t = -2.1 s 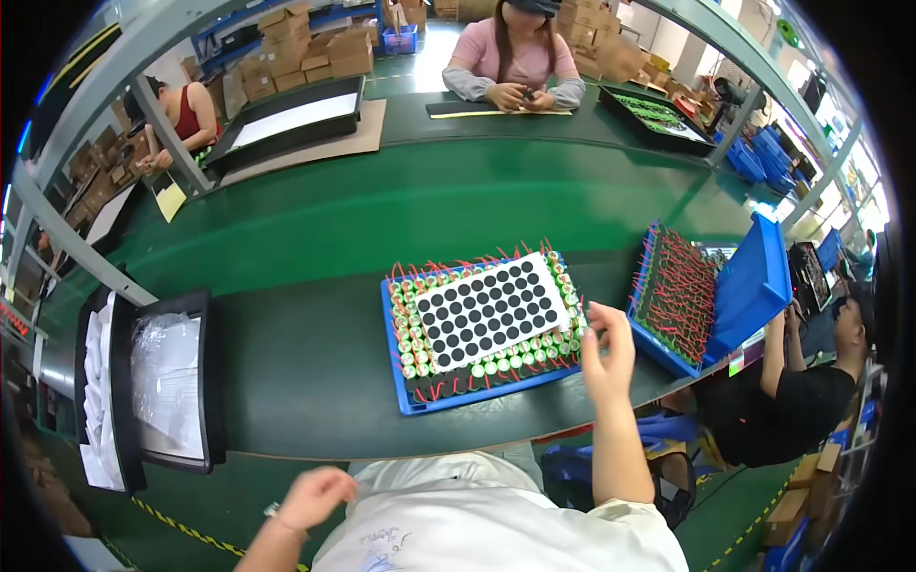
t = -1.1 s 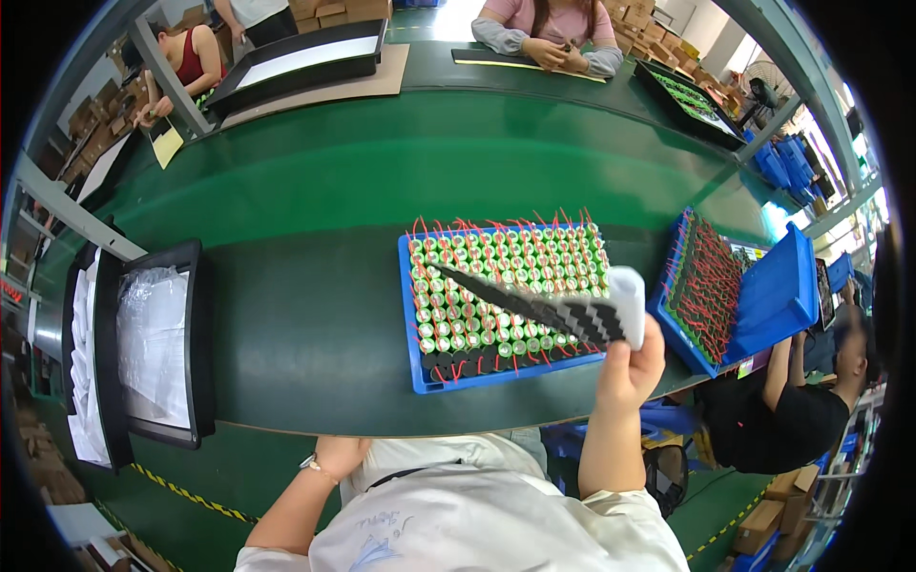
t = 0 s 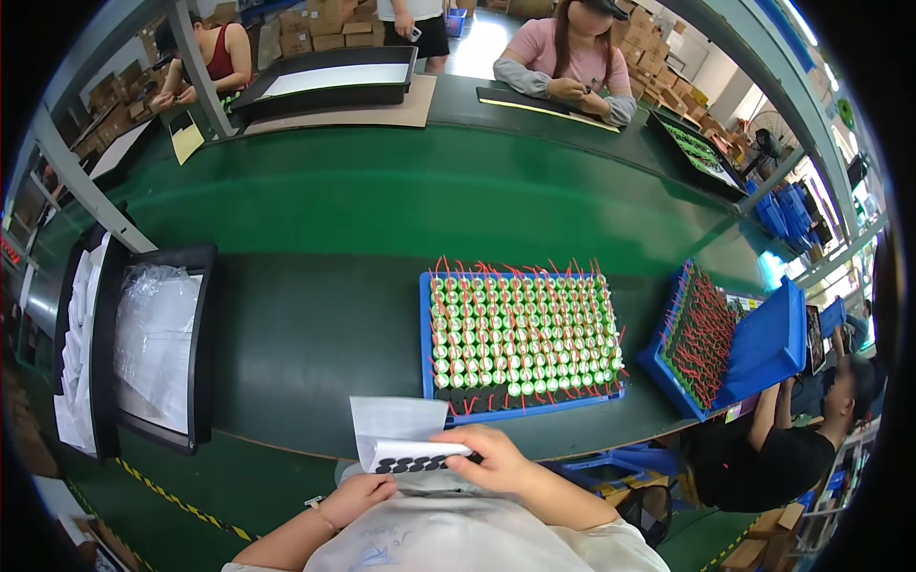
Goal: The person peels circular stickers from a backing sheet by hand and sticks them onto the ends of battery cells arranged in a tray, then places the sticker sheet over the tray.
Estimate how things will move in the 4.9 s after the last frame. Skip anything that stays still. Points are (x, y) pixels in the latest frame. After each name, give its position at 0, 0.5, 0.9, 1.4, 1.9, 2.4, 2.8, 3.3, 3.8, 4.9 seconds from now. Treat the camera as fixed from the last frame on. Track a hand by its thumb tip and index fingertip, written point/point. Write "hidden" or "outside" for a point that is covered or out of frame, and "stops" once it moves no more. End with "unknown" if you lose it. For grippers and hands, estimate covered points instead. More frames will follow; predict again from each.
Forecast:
white backing sheet of black round stickers: (408, 440) (396, 443) (401, 448) (426, 445) (433, 449) (453, 452) (453, 476) (376, 505) (382, 509) (424, 472)
left hand: (395, 490)/(391, 493) (386, 465)/(389, 455) (335, 459)/(338, 437) (423, 454)/(412, 400) (416, 443)/(416, 416) (433, 458)/(436, 425) (438, 467)/(439, 441) (366, 508)/(364, 492) (369, 511)/(376, 489) (414, 468)/(410, 460)
right hand: (447, 461)/(434, 440) (435, 466)/(423, 449) (440, 468)/(424, 450) (471, 451)/(458, 440) (464, 445)/(460, 426) (472, 464)/(470, 438) (480, 474)/(478, 460) (398, 522)/(394, 504) (402, 520)/(408, 511) (454, 472)/(451, 456)

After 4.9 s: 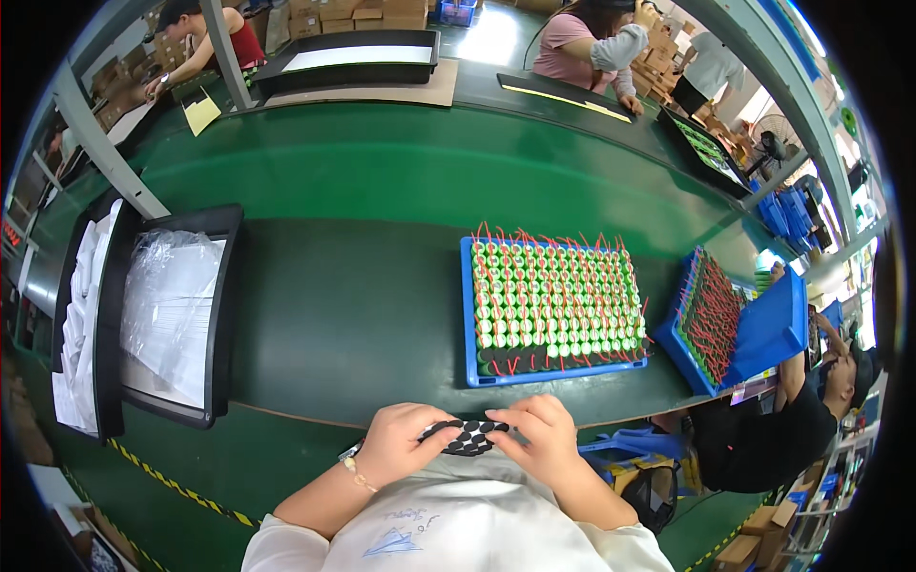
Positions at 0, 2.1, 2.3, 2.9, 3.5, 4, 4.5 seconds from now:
white backing sheet of black round stickers: (467, 435) (482, 426) (482, 426) (481, 428) (376, 412) (348, 432) (337, 430)
black round sticker: hidden (557, 305) (557, 306) (542, 321) hidden hidden hidden
left hand: (454, 433)/(448, 425) (466, 411)/(464, 407) (466, 411)/(466, 407) (466, 413)/(466, 408) (275, 478)/(313, 459) (217, 544)/(249, 542) (213, 522)/(253, 533)
right hand: (492, 437)/(492, 418) (560, 359)/(565, 306) (560, 359)/(565, 307) (558, 355)/(558, 322) (578, 355)/(592, 350) stops

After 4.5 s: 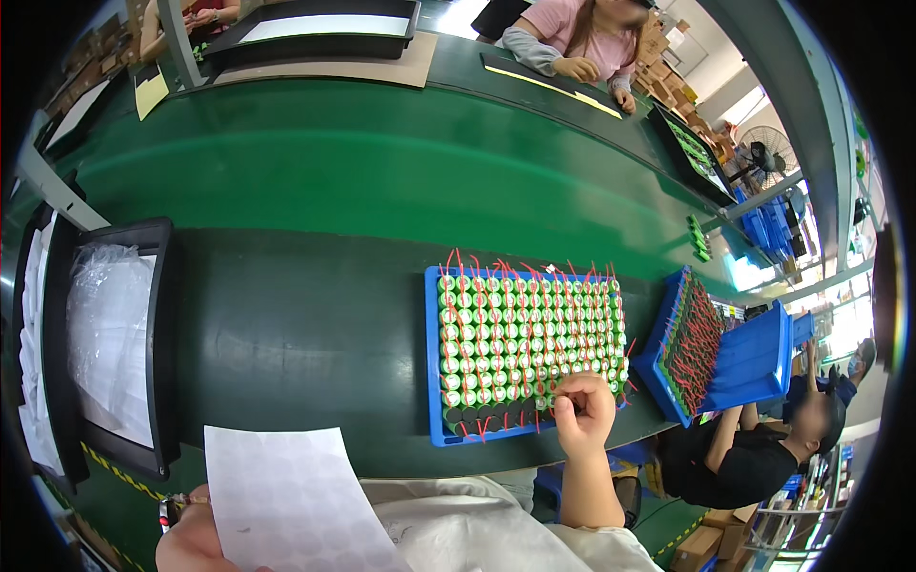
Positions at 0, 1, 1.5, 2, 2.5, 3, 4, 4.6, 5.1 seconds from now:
white backing sheet of black round stickers: (293, 503) (278, 501) (361, 408) (365, 402) (368, 399) (363, 389) (323, 496) outside (372, 566)
left hand: outside (170, 490)/(155, 393) (296, 369)/(321, 358) (320, 352)/(330, 346) (324, 341)/(334, 341) (313, 320)/(324, 325) (217, 442)/(262, 436) outside outside
right hand: (556, 396)/(567, 388) (549, 412)/(568, 396) (560, 428)/(576, 405) (560, 406)/(579, 395) (560, 401)/(575, 388) (563, 382)/(564, 375) (545, 403)/(545, 397) (549, 398)/(555, 373) (581, 427)/(587, 408)

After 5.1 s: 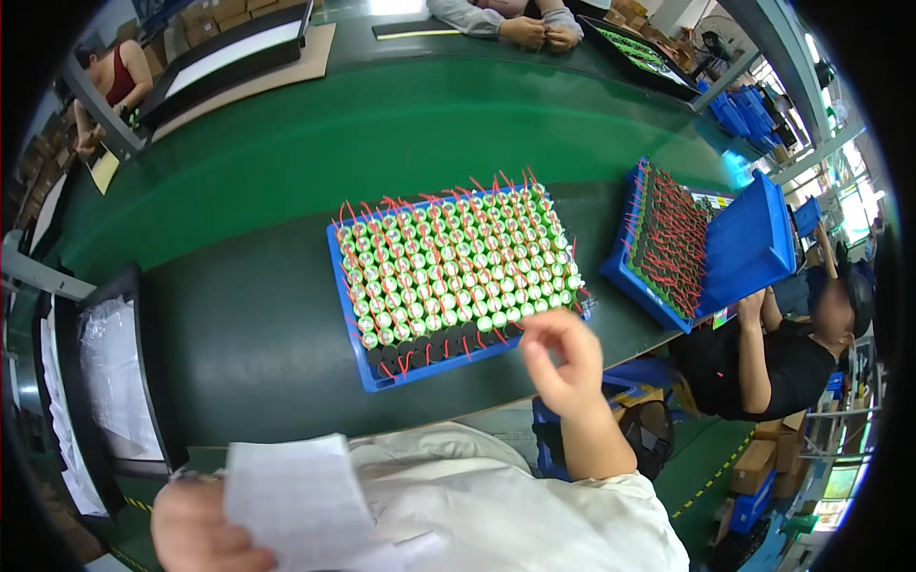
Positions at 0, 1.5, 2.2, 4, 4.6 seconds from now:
white backing sheet of black round stickers: (301, 508) (435, 411) (369, 377) (307, 388) (293, 395)
black round sticker: hidden hidden (502, 255) (461, 283) hidden
left hand: outside/(263, 559) (424, 391)/(432, 369) (312, 329)/(341, 298) (251, 314)/(288, 297) (246, 325)/(284, 310)
right hand: (523, 346)/(522, 324) (445, 394)/(452, 380) (503, 310)/(506, 277) (493, 319)/(480, 285) (524, 305)/(531, 299)

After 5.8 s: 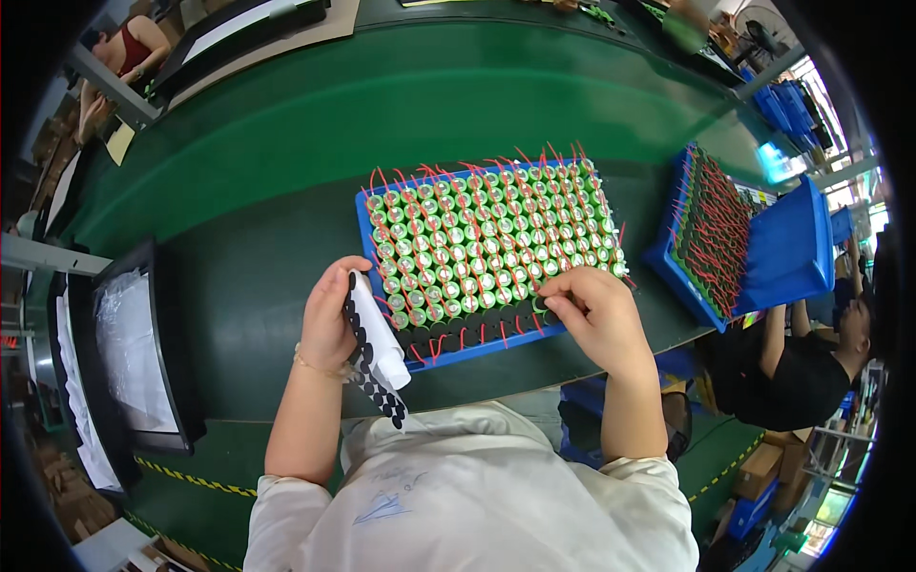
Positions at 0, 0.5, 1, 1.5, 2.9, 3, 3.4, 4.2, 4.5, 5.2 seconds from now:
white backing sheet of black round stickers: (375, 347) (374, 348) (445, 360) (484, 384) (438, 364) (450, 366) (490, 398) (473, 384) (480, 391) (476, 393)
left hand: (340, 267)/(364, 266) (339, 267)/(364, 266) (400, 320)/(408, 297) (443, 361)/(454, 349) (360, 332)/(369, 322) (372, 341)/(381, 328) (430, 371)/(446, 348) (449, 384)/(452, 366) (458, 388)/(456, 372) (452, 381)/(438, 376)
right hand: (554, 299)/(549, 290) (548, 301)/(549, 296) (508, 356)/(503, 328) (534, 354)/(545, 356) (559, 300)/(558, 283) (556, 301)/(554, 274) (534, 416)/(525, 353) (511, 385)/(503, 359) (505, 386)/(503, 359) (522, 391)/(537, 380)

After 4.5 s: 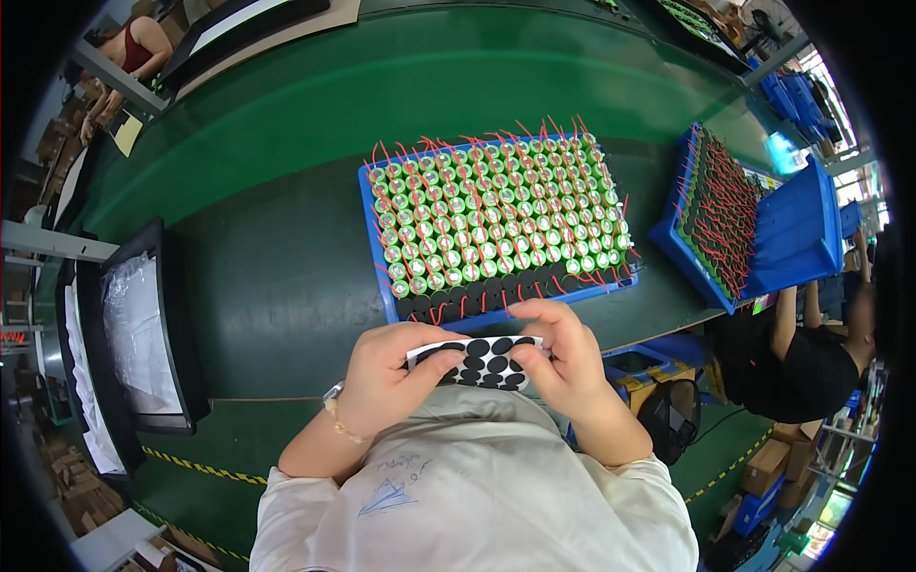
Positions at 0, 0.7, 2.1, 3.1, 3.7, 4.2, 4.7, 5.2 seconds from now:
white backing sheet of black round stickers: (481, 363) (478, 367) (428, 347) (416, 375) (232, 454) (330, 487) (262, 456) (266, 451)
black round sticker: hidden hidden (552, 216) (589, 233) (592, 233) hidden hidden hidden
left hand: (458, 359)/(456, 343) (453, 353)/(440, 350) (376, 344)/(376, 330) (359, 375)/(369, 345) (154, 450)/(171, 456) (129, 422)/(182, 461) (169, 399)/(210, 441) (184, 425)/(239, 420)
right hand: (507, 359)/(504, 330) (524, 364)/(539, 352) (583, 266)/(566, 224) (596, 263)/(602, 255) (594, 267)/(600, 257) (614, 276)/(624, 259) outside unknown

